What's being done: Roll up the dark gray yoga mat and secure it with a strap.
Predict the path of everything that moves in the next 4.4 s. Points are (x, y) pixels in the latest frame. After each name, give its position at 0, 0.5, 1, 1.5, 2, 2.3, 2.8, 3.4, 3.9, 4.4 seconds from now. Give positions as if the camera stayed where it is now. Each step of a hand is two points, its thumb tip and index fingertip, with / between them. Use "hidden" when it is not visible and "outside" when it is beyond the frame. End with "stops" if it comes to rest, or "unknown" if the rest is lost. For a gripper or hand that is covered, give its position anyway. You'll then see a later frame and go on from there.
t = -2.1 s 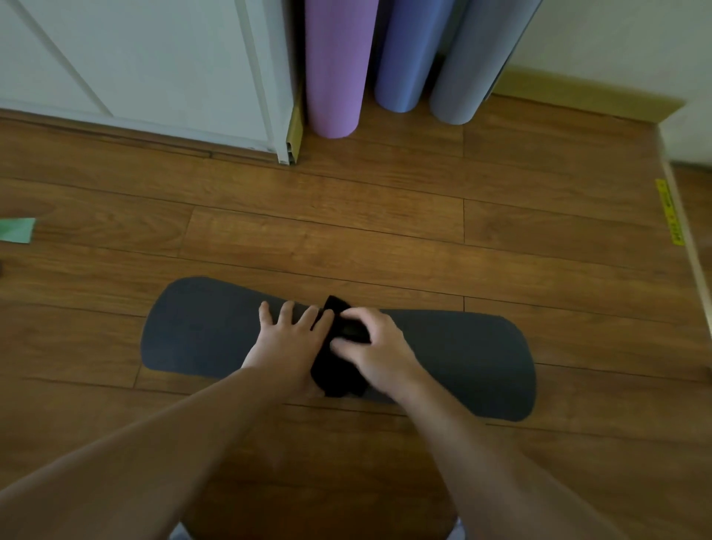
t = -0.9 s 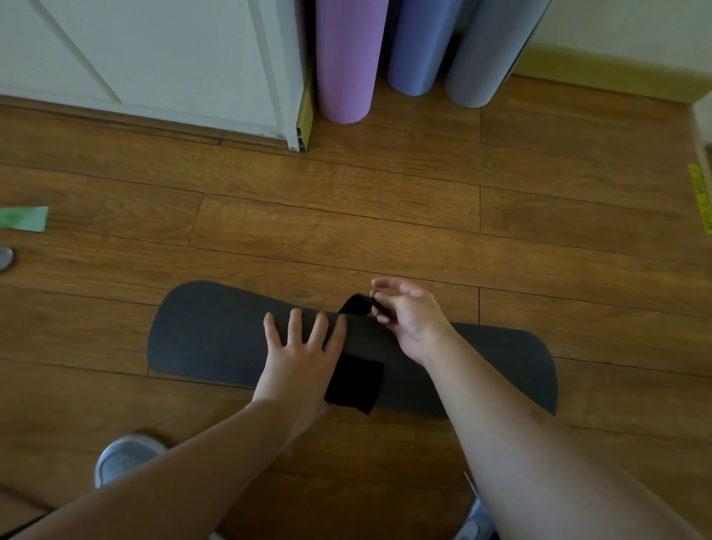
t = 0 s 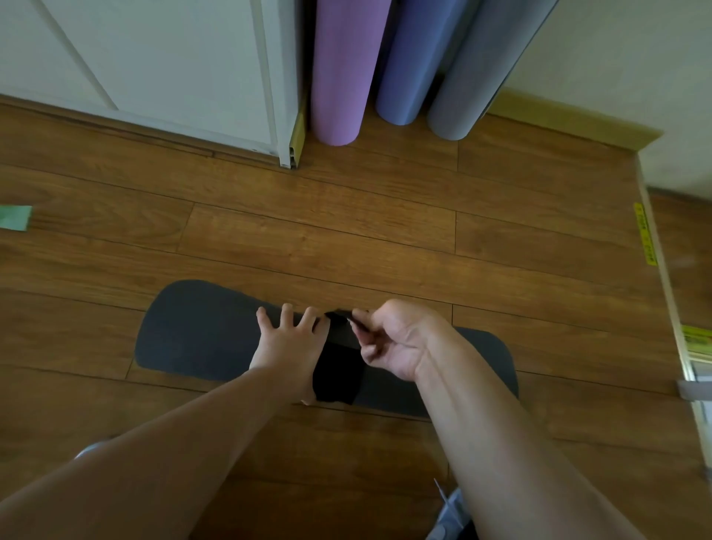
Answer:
dark gray yoga mat: (332, 354) (331, 353) (335, 348) (340, 334) (338, 335) (339, 336) (334, 334) (379, 296) hidden hidden
black strap: (338, 359) (336, 349) (336, 341) (345, 321) (343, 321) (343, 322) (354, 324) (318, 335) (475, 436) (400, 528)
left hand: (319, 399)/(322, 316) (321, 390)/(320, 335) (323, 362)/(326, 323) (340, 353)/(337, 294) (326, 341)/(332, 289) (332, 360)/(331, 284) (340, 368)/(347, 291) (382, 308)/(356, 218) unknown
right hand: (355, 326)/(352, 321) (337, 370)/(330, 371) (358, 339)/(353, 332) (371, 274)/(357, 271) (334, 349)/(339, 343) (331, 337)/(336, 357) (380, 403)/(382, 411) (415, 266)/(455, 258) (459, 333)/outside unknown

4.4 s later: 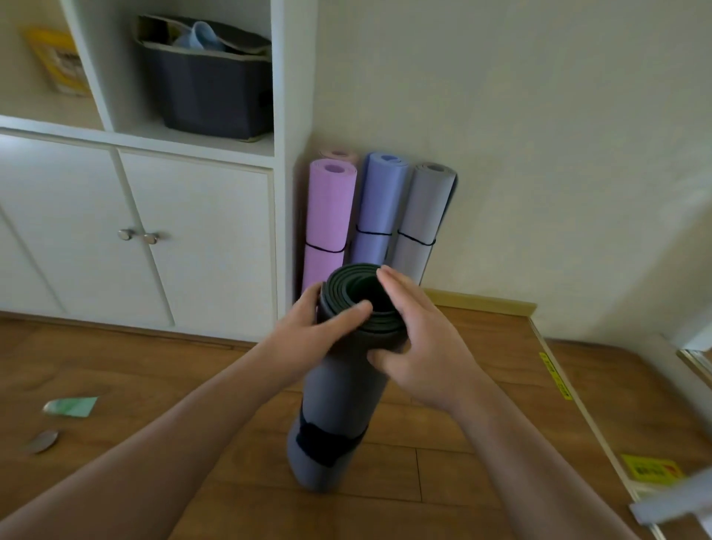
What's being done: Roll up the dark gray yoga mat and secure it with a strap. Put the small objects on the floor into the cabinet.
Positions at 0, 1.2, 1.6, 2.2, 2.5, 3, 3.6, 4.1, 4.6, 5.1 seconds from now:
dark gray yoga mat: (343, 384) (344, 374) (377, 281) (372, 251) (371, 252) (371, 253) (321, 298) stops
black strap: (325, 443) (325, 429) (367, 322) (363, 284) (362, 282) (363, 282) (360, 284) (360, 284) (360, 284) hidden
left hand: (369, 310)/(350, 286) (356, 269)/(333, 289) (373, 193)/(367, 204) (378, 191)/(376, 194) (378, 203)/(372, 172) (377, 209)/(374, 175) (328, 254)/(336, 251) (14, 303)/(15, 288) outside outside
right hand: (366, 352)/(386, 261) (351, 331)/(368, 297) (383, 231)/(396, 206) (384, 209)/(395, 182) (390, 215)/(402, 173) (399, 220)/(408, 174) (388, 271)/(377, 257) (33, 376)/(17, 356) outside outside

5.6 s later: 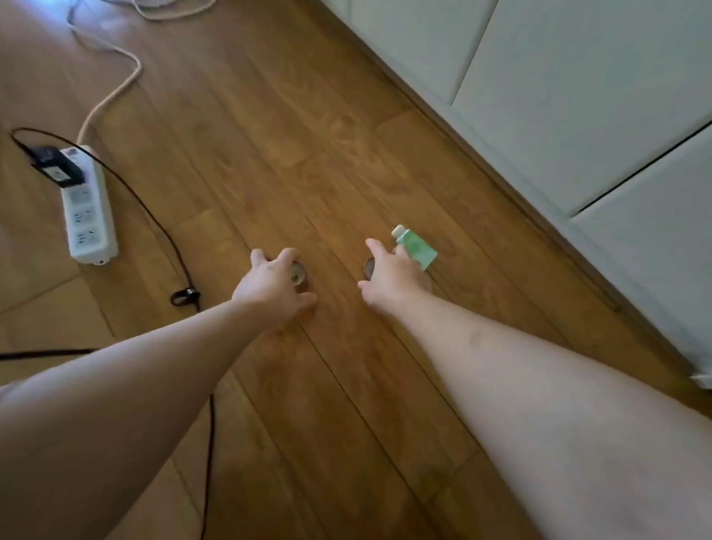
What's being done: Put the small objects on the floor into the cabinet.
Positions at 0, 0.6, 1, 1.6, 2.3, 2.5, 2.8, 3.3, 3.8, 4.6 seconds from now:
small round candle tin: (295, 273) (385, 168) hidden hidden hidden hidden (452, 202) (373, 198) outside hidden
round patterned tin lid: (372, 268) (519, 115) hidden hidden hidden hidden (452, 181) (375, 190) outside hidden
small green tube: (416, 247) (416, 247) (416, 247) (416, 247) (416, 247) (416, 247) (416, 247) (409, 247) outside hidden
left hand: (319, 296)/(297, 253) (430, 206)/(400, 153) unknown
right hand: (365, 282)/(372, 247) (485, 112)/(515, 106) unknown

